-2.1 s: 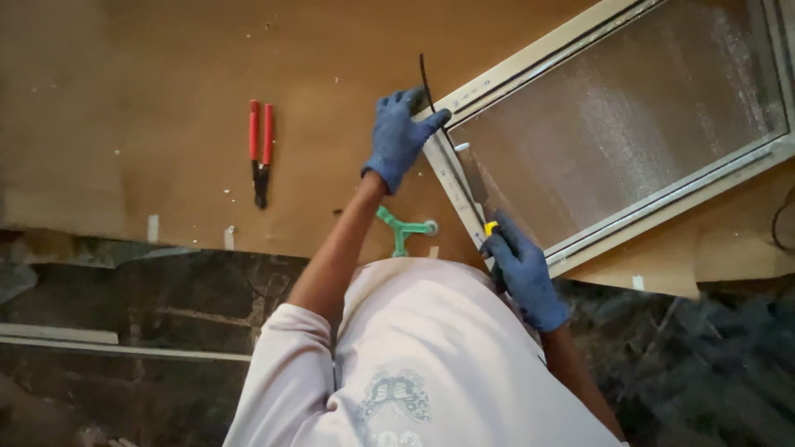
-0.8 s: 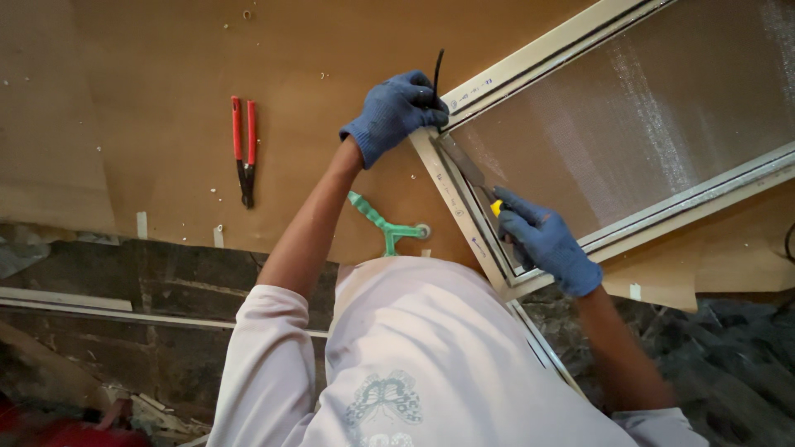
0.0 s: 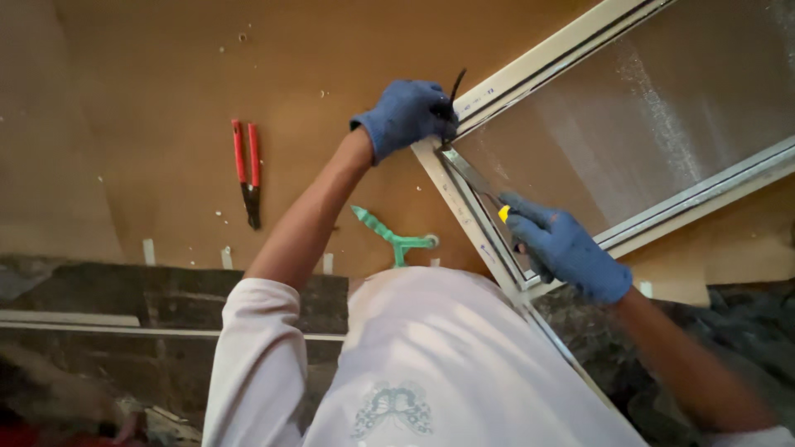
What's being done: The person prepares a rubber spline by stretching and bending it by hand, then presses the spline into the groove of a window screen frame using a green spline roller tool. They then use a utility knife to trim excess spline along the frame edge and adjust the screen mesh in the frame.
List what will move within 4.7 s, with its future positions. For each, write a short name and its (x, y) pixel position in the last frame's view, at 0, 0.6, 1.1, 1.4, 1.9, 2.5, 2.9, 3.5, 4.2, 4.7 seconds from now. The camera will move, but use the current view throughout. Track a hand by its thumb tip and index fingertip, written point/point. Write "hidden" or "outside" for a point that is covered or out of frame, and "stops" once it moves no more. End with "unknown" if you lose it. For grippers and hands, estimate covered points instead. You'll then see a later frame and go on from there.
white window screen frame: (634, 118) (634, 118) (634, 118) (634, 118) (634, 118) (634, 118) (634, 118) (630, 126) (539, 56) (595, 80)
yellow and black handled chisel: (501, 210) (480, 213) (487, 215) (488, 223) (396, 222) (358, 166) (322, 115) stops
short black rubber spline piece: (453, 99) (448, 97) (431, 74) (399, 54) (307, 82) (283, 83) (283, 83) hidden hidden hidden
left hand: (450, 129)/(450, 119) (456, 123)/(449, 116) (460, 83)/(456, 83) (433, 54)/(431, 53) (320, 97)/(294, 79) (357, 198)/(325, 170) (418, 212)/(403, 191) (480, 178)/(470, 181) (354, 78)/(331, 87) (352, 88)/(323, 92)
right hand: (512, 222)/(503, 200) (492, 224)/(494, 205) (495, 206)/(493, 190) (492, 224)/(495, 201) (402, 224)/(407, 193) (371, 175)/(370, 133) (491, 145)/(503, 121) (651, 180)/(646, 173) (586, 218)/(591, 218) (657, 164)/(640, 177)

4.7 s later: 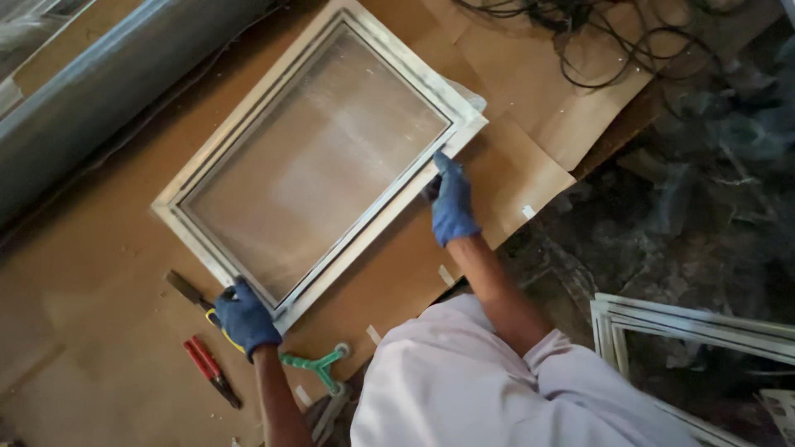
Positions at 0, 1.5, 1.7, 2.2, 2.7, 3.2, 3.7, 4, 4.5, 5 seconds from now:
white window screen frame: (317, 161) (108, 240) (212, 183) (306, 179) (319, 187) (319, 191) (320, 171) (307, 174) stops
yellow and black handled chisel: (210, 312) (210, 312) (210, 312) (210, 312) (210, 312) (210, 312) (210, 312) (210, 312) (210, 312) (168, 316)
green Y-shaped spline roller: (319, 365) (319, 365) (319, 365) (319, 365) hidden hidden hidden (295, 357) (302, 344) (215, 346)
small utility knife with pale handle: hidden hidden hidden hidden hidden hidden (471, 127) (364, 187) (320, 240) (330, 245)
red-handled pliers: (212, 372) (212, 372) (212, 372) (212, 372) (212, 372) (212, 372) (212, 372) (212, 372) (212, 372) (184, 368)
left hand: (238, 278)/(231, 293) (215, 298)/(212, 311) (215, 298)/(210, 313) (232, 290)/(234, 314) (258, 308)/(269, 326) (260, 306)/(273, 324) (279, 303)/(286, 318) (290, 334)/(275, 347) (302, 349)/(279, 352) (187, 359)/(194, 371)
right hand: (439, 149)/(443, 163) outside/(235, 341) (312, 368)/(311, 330) (480, 153)/(476, 156) (537, 20)/(544, 15) outside (475, 105)/(467, 118) (375, 204)/(363, 185) (330, 255)/(317, 226) (345, 255)/(328, 235)

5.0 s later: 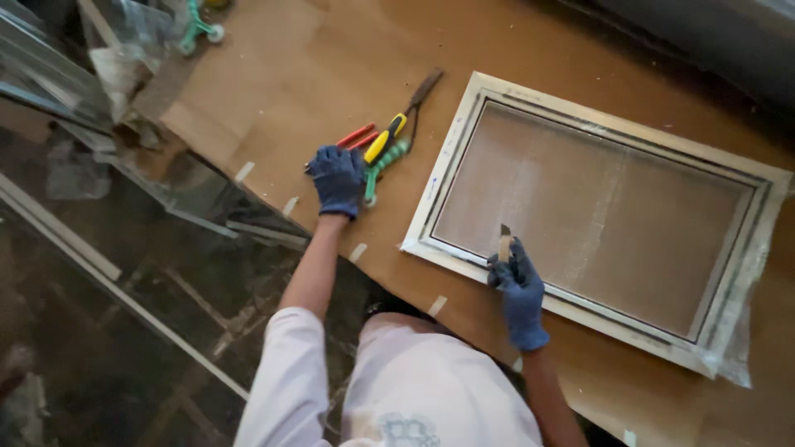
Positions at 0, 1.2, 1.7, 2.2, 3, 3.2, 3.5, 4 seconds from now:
white window screen frame: (596, 217) (596, 217) (596, 217) (596, 217) (587, 211) (583, 213) (580, 217) (572, 204)
yellow and black handled chisel: (400, 120) (402, 93) stops
green Y-shaped spline roller: (376, 168) (368, 136) stops
small utility knife with pale handle: (504, 245) (512, 225) (492, 231) (505, 210) (511, 218) (508, 213) (497, 219) (496, 218)
red-handled pliers: (348, 145) (333, 120) stops
left hand: (359, 147)/(348, 156) (136, 341)/(55, 268) unknown
right hand: (501, 264)/(512, 239) (503, 242)/(523, 220) (485, 247)/(501, 227) (495, 226)/(512, 208) (502, 230)/(520, 211) (498, 228)/(517, 209) (491, 232)/(505, 214) (491, 226)/(503, 208)

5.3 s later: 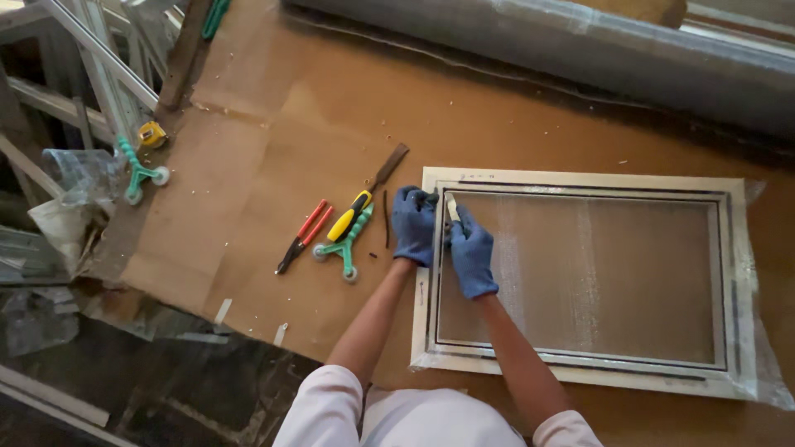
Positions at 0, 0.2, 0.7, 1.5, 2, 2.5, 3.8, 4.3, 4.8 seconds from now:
left hand: (436, 188)/(427, 193) (437, 191)/(428, 194) (437, 191)/(429, 195) (443, 180)/(427, 187) (447, 174)/(433, 173) (451, 176)/(437, 177) (451, 181)/(441, 163) (449, 184)/(438, 159) (447, 176)/(424, 174)
right hand: (456, 219)/(458, 199) (454, 223)/(459, 205) (456, 221)/(460, 202) (454, 210)/(456, 199) (453, 212)/(454, 197) (454, 212)/(455, 197) (454, 211)/(455, 193) (452, 210)/(452, 192) (452, 201)/(454, 188)

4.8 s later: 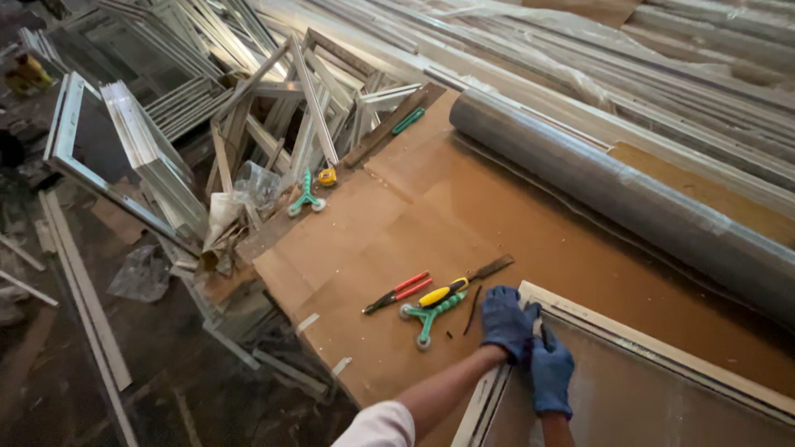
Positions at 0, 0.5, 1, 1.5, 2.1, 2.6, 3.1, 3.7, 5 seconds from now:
small utility knife with pale handle: (538, 327) (537, 328) (538, 329) (536, 329) (542, 324) (543, 326) (537, 332) (530, 346) (489, 434)
left hand: (542, 303)/(521, 293) (542, 297)/(522, 297) (536, 308)/(520, 310) (537, 307)/(525, 306) (544, 300)/(534, 298) (543, 302)/(532, 305) (544, 302)/(528, 304) (537, 302)/(527, 303) (525, 343)/(513, 340)
right hand: (537, 329)/(542, 319) (536, 337)/(541, 325) (537, 336)/(543, 324) (536, 337)/(543, 324) (543, 330)/(549, 319) (541, 327)/(543, 322) (536, 334)/(542, 319) (529, 351)/(533, 337) outside/(494, 438)

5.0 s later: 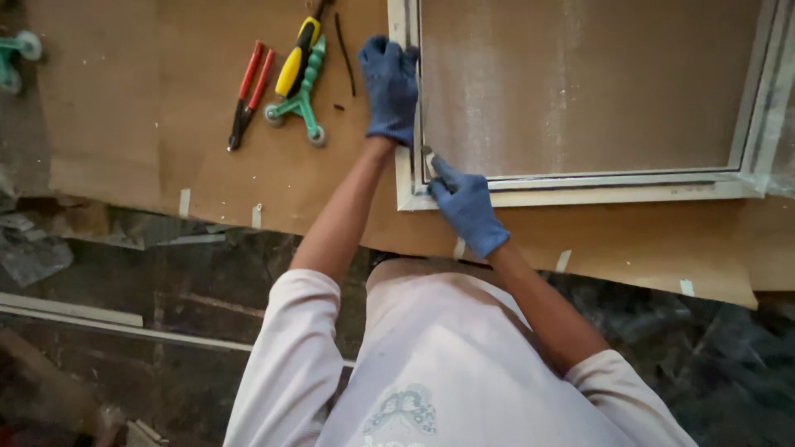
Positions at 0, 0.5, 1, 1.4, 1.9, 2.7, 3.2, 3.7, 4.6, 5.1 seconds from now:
white window screen frame: (590, 75) (590, 75) (590, 75) (590, 75) (590, 75) (590, 75) (590, 75) (590, 75) (597, 91) (596, 81)
small utility knife with pale handle: (430, 161) (429, 194) (430, 242) (505, 182) (448, 192) (436, 198) (438, 202) (513, 190) (748, 128) (790, 103)
thin translucent mesh strip: hidden hidden hidden hidden (422, 148) (415, 148) (427, 126) (346, 80) (399, 124) (354, 30)
right hand: (436, 184)/(436, 160) (433, 217)/(432, 195) (448, 250)/(445, 233) (503, 196)/(514, 175) (453, 210)/(456, 185) (443, 214)/(444, 192) (439, 219)/(438, 198) (511, 208)/(519, 183) (754, 142)/(784, 122) outside

